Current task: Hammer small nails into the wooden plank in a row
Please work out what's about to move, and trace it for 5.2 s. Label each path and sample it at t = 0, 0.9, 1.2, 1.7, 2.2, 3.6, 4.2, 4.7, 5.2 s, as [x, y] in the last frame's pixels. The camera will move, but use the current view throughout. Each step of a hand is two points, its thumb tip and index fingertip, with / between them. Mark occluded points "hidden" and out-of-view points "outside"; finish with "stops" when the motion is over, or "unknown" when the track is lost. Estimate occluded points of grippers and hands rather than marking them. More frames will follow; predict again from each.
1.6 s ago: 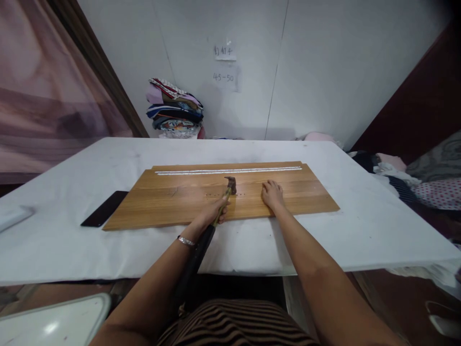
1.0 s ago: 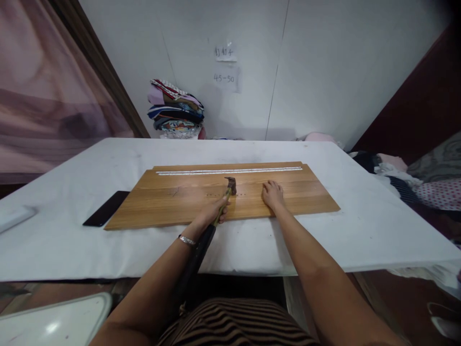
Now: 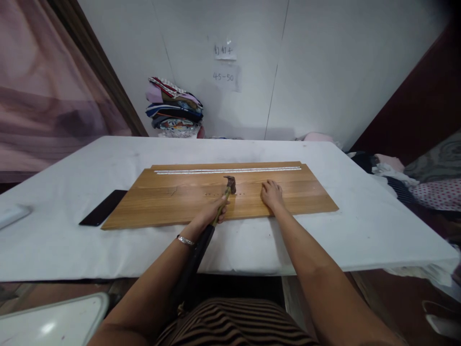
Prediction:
claw hammer with yellow and black handle: [210, 228] [211, 228] [212, 230] [212, 228] [219, 224] [246, 231] stops
left hand: [228, 193]/[228, 203] [227, 194]/[227, 204] [226, 195]/[227, 206] [227, 193]/[228, 204] [230, 195]/[230, 201] [199, 206]/[200, 200] stops
right hand: [264, 188]/[261, 186] [264, 188]/[261, 186] [264, 189]/[262, 186] [264, 189]/[261, 187] [247, 194]/[246, 192] [227, 205]/[238, 201] stops

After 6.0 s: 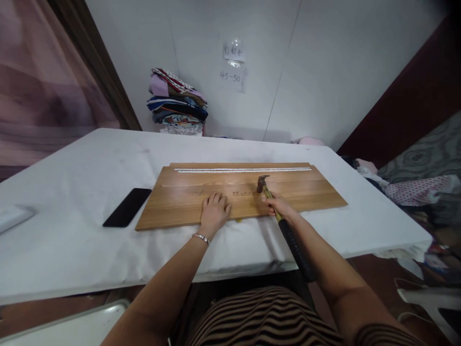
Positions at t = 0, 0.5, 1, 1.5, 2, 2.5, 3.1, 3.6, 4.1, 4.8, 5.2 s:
claw hammer with yellow and black handle: [282, 222] [284, 222] [283, 222] [281, 222] [281, 221] [280, 222] [284, 222] [288, 221] [292, 221] [300, 213] [298, 211]
left hand: [229, 204]/[227, 200] [228, 204]/[227, 200] [228, 204]/[227, 201] [228, 204]/[227, 200] [228, 204]/[227, 200] [228, 204]/[227, 200] [205, 194]/[205, 192] [200, 194]/[200, 194] [199, 196]/[200, 197] [204, 200]/[204, 203] [206, 200]/[206, 203]
right hand: [262, 202]/[268, 197] [262, 201]/[268, 196] [262, 201]/[267, 197] [260, 201]/[266, 197] [260, 201]/[265, 197] [258, 202]/[265, 197] [263, 202]/[268, 197] [267, 201]/[271, 196] [277, 197]/[282, 194] [291, 190]/[287, 188] [291, 189]/[289, 186]

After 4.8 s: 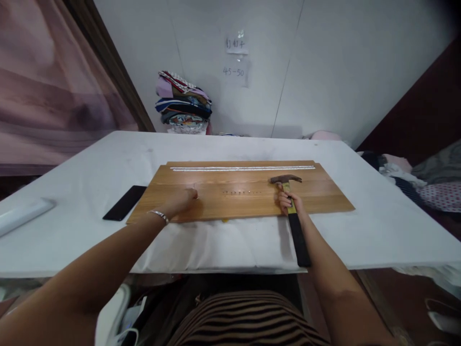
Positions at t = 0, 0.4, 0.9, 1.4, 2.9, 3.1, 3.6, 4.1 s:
small metal nail: hidden hidden [192, 194] hidden [248, 191] [250, 189] stops
left hand: [193, 198]/[195, 202] [195, 198]/[197, 202] [191, 195]/[191, 198] [197, 199]/[197, 199] [244, 190]/[246, 190] [248, 189]/[251, 190] stops

